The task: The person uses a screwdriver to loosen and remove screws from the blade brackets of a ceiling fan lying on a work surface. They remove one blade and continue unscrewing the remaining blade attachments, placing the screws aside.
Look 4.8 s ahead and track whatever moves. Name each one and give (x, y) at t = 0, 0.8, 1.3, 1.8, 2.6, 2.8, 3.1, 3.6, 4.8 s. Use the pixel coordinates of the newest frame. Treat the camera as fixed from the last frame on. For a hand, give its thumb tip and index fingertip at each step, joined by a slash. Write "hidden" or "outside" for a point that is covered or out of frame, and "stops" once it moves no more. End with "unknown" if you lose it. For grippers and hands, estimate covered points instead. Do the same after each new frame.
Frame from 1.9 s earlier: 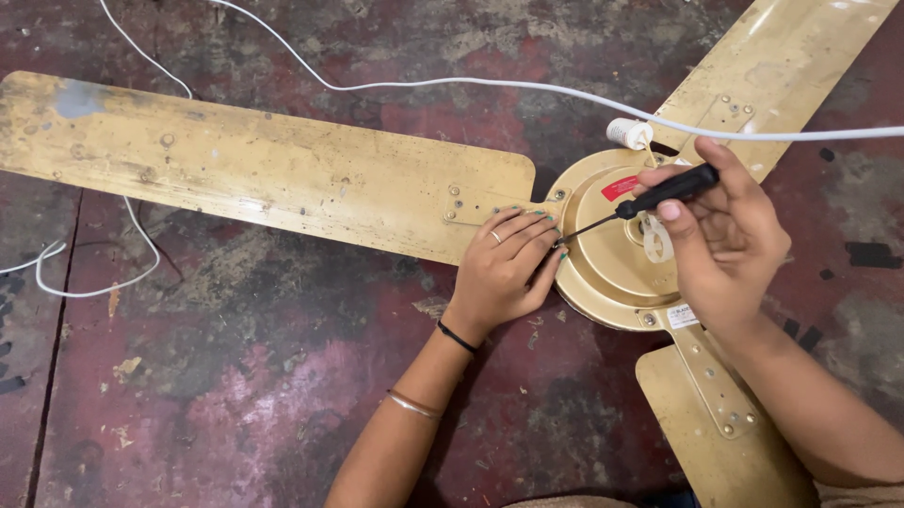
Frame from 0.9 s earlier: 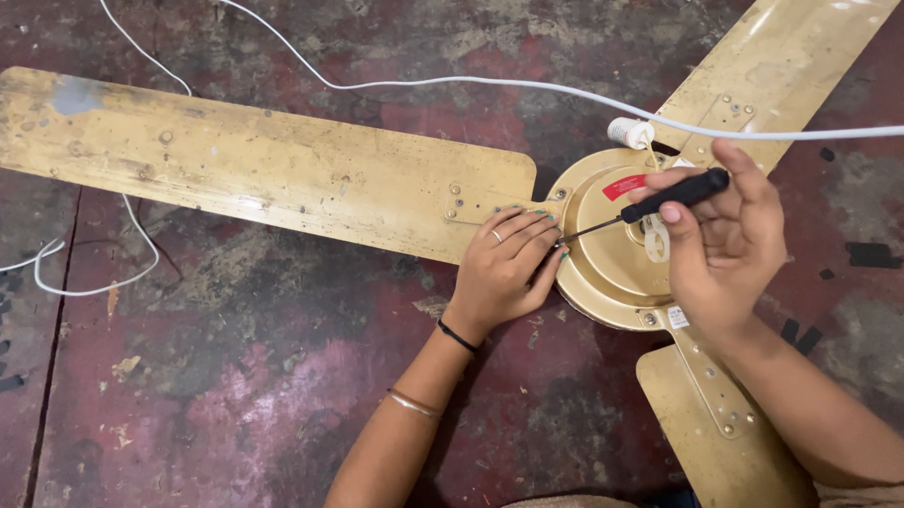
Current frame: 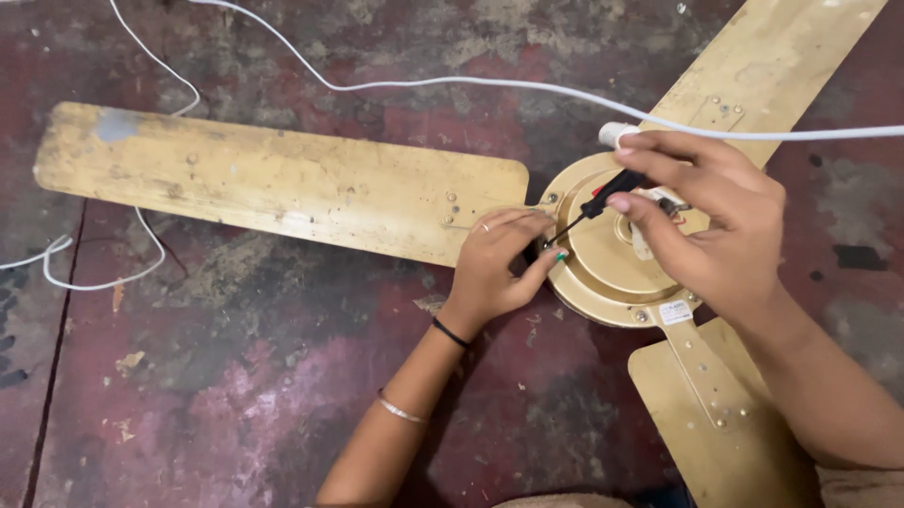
black-handled screwdriver: (599, 203) (625, 213) (615, 219) (605, 217) (628, 210) (628, 216) (624, 218) (646, 190) (635, 190)
left hand: (561, 253)/(553, 220) (596, 224)/(595, 181) (609, 236)/(598, 208) (601, 233)/(594, 204) (606, 230)/(582, 193) (607, 236)/(599, 208) (614, 238)/(592, 207) (559, 243)/(559, 226) (485, 361)/(493, 349)
right hand: (625, 199)/(633, 159) (633, 224)/(638, 183) (620, 229)/(627, 175) (621, 231)/(626, 188) (647, 199)/(651, 157) (651, 218)/(650, 183) (645, 211)/(651, 180) (680, 203)/(673, 172) (664, 194)/(677, 173)

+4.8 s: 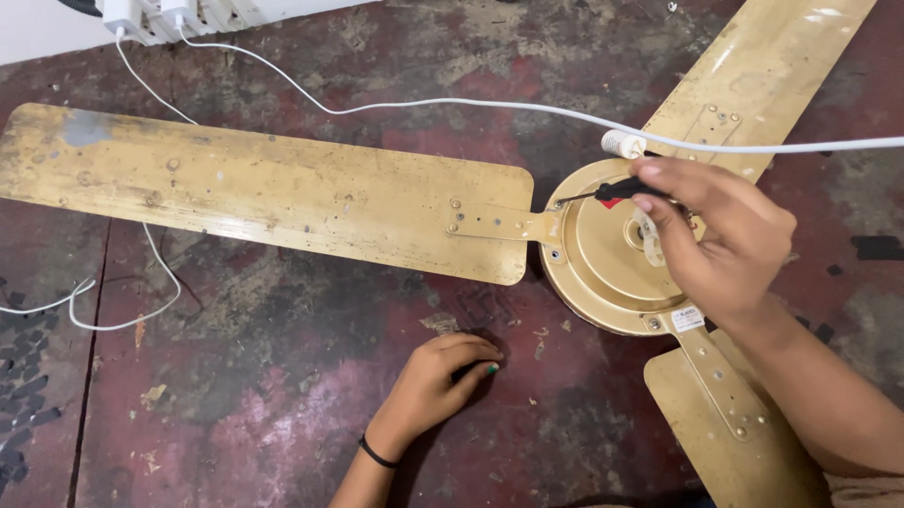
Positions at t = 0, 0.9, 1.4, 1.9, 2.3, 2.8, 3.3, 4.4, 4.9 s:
black-handled screwdriver: (616, 190) (576, 151) (578, 169) (589, 148) (590, 154) (599, 144) (593, 150) (609, 163) (598, 167)
left hand: (488, 368)/(495, 356) (465, 311)/(457, 280) (434, 255)/(438, 216) (430, 256)/(437, 216) (429, 254)/(436, 217) stops
right hand: (646, 192)/(655, 172) (570, 162)/(571, 125) (568, 156)/(570, 134) (577, 143)/(593, 105) (594, 139)/(585, 119) (598, 128)/(599, 89) (592, 129)/(591, 104) (618, 148)/(633, 145) (643, 167)/(647, 150)

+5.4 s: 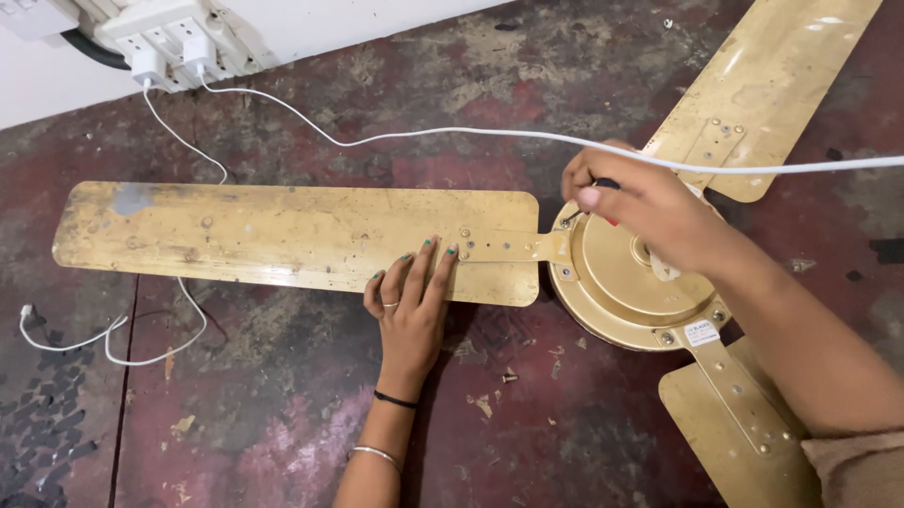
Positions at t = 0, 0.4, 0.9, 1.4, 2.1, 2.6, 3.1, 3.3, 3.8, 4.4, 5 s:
black-handled screwdriver: (596, 192) (615, 176) (618, 172) (630, 166) (595, 199) (611, 181) (604, 191) (595, 214) (599, 189) (578, 173) (585, 177)
left hand: (441, 281)/(448, 250) (440, 282)/(447, 251) (440, 281)/(447, 251) (439, 281)/(445, 252) (443, 282)/(449, 253) (443, 282)/(450, 253) (444, 283)/(450, 253) (444, 283)/(450, 253) (463, 300)/(455, 254) (566, 194)/(572, 158) (577, 189)/(574, 162)
right hand: (601, 200)/(598, 193) (638, 152)/(645, 130) (643, 154)/(630, 146) (657, 128)/(652, 108) (609, 188)/(604, 175) (631, 163)/(617, 140) (608, 190)/(603, 174) (602, 217)/(582, 207) (615, 176)/(594, 140) (605, 177)/(563, 137) (582, 176)/(580, 130)

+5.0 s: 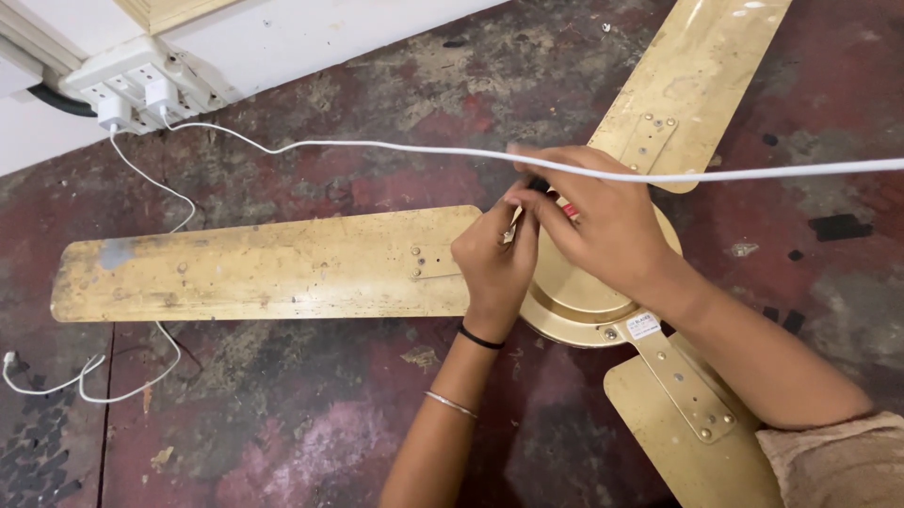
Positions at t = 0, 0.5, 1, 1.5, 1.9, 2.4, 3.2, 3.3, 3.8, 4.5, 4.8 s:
black-handled screwdriver: (531, 195) (526, 200) (510, 193) (521, 194) (518, 193) (519, 216) (562, 200) (565, 196) (562, 199) (531, 228) (565, 201)
left hand: (529, 205)/(523, 181) (526, 208)/(526, 199) (512, 210)/(505, 188) (514, 219)/(515, 213) (513, 219)/(510, 200) (515, 273)/(476, 220) (460, 285)/(471, 251) stops
right hand: (525, 195)/(517, 153) (528, 189)/(513, 174) (518, 197)/(490, 152) (520, 197)/(499, 163) (516, 194)/(496, 165) (514, 219)/(500, 200) (587, 198)/(608, 191) (578, 197)/(599, 189) (601, 196)/(602, 187) (576, 224)/(572, 219) (561, 200)/(592, 205)

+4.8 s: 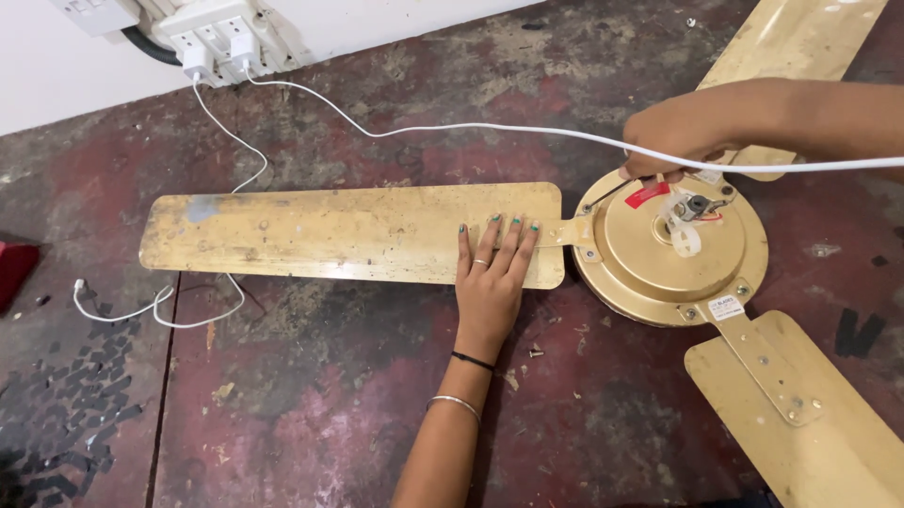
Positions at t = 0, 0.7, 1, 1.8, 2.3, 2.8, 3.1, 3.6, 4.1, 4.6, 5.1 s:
black-handled screwdriver: (630, 179) (611, 200) (612, 195) (591, 160) (608, 147) (628, 133) (617, 166) (614, 172) (616, 179) stops
right hand: (627, 178)/(657, 185) (659, 202)/(648, 193) (652, 199)/(648, 187) (564, 152)/(570, 139) (618, 132)/(629, 107) (630, 114)/(629, 100) (627, 122)/(621, 131) (619, 140)/(614, 141) (622, 148)/(619, 149) (616, 162)/(619, 159) (625, 156)/(620, 146)

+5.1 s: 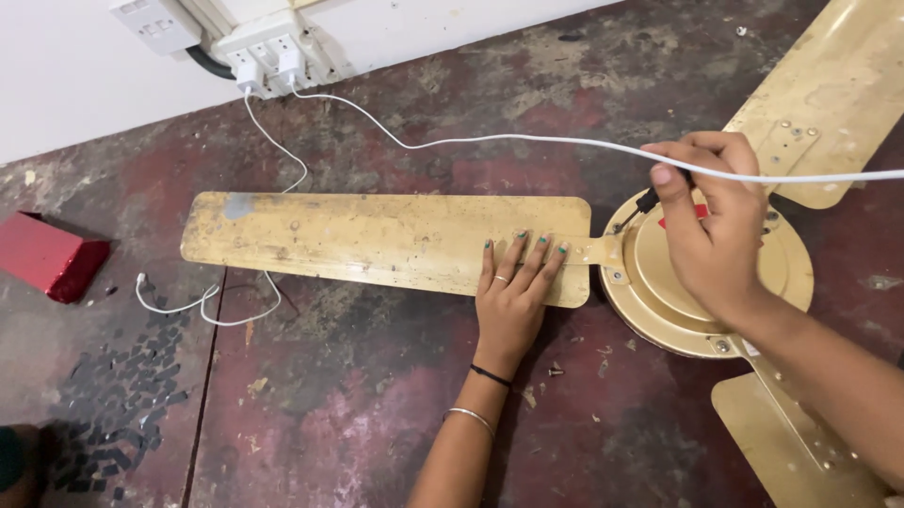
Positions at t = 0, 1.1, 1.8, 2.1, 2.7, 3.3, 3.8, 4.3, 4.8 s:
black-handled screwdriver: (651, 198) (678, 192) (650, 207) (654, 202) (646, 176) (636, 141) (665, 215) hidden hidden
left hand: (539, 272)/(562, 243) (538, 273)/(562, 245) (539, 273)/(559, 245) (539, 275)/(559, 247) (540, 274)/(560, 246) (569, 302)/(561, 247) (653, 218)/(653, 190) (647, 208)/(647, 196) (634, 229)/(638, 211)
right hand: (661, 170)/(656, 158) (733, 207)/(721, 194) (673, 209)/(697, 206) (672, 207)/(694, 201) (648, 212)/(641, 211) (593, 124)/(603, 127) (607, 124)/(590, 141) (637, 135)/(603, 153) (632, 175)/(608, 184)

